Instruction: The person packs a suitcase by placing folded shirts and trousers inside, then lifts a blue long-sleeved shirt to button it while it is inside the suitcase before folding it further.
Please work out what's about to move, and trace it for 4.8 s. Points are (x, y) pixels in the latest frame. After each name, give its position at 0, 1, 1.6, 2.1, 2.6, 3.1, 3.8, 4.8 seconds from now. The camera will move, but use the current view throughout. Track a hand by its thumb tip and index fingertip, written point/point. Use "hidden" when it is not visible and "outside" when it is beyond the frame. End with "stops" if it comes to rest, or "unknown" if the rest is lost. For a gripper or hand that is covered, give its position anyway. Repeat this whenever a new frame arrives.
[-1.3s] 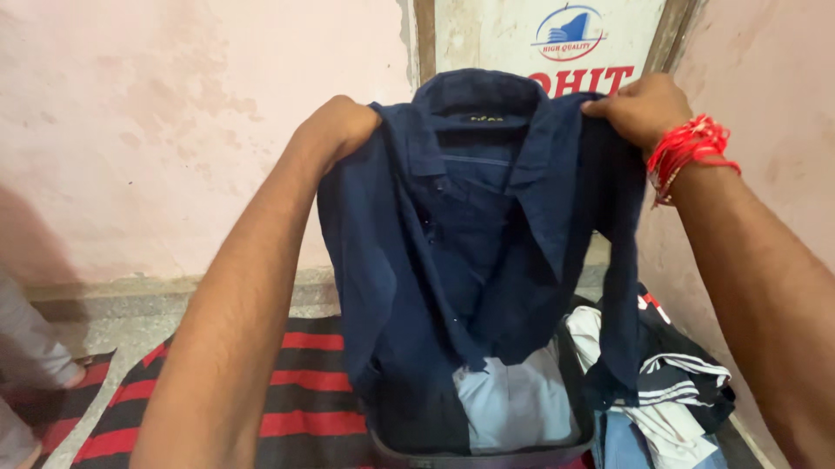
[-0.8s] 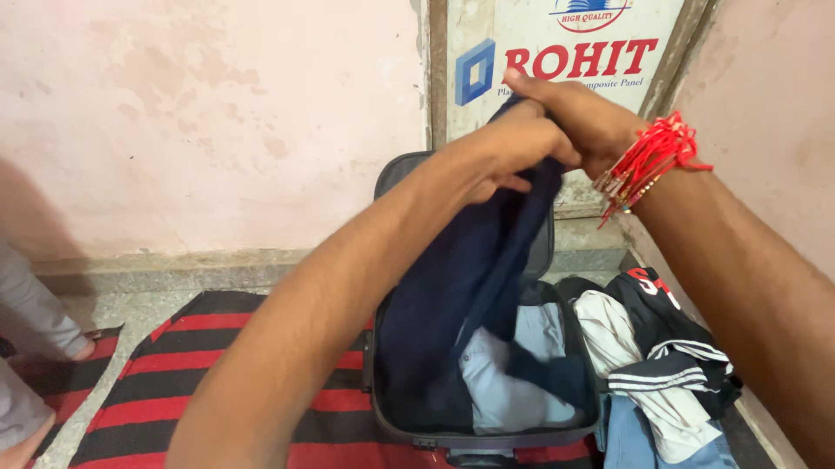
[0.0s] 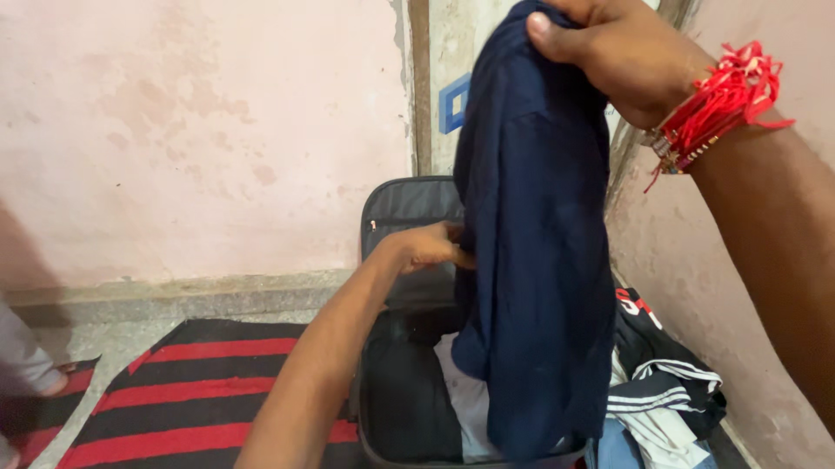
navy blue long-sleeved shirt: (538, 234) (472, 211) (462, 203) (456, 235) (527, 264) (547, 263) (502, 371) (649, 306)
left hand: (469, 267)/(464, 231) (351, 127)/(341, 118) (324, 99)/(297, 93) unknown
right hand: (536, 33)/(517, 37) (604, 92)/(605, 63) (626, 60)/(642, 60) (568, 130)/(572, 134) (607, 115)/(588, 124) (623, 154)/(596, 161) (525, 369)/(520, 321) (671, 323)/(693, 284)

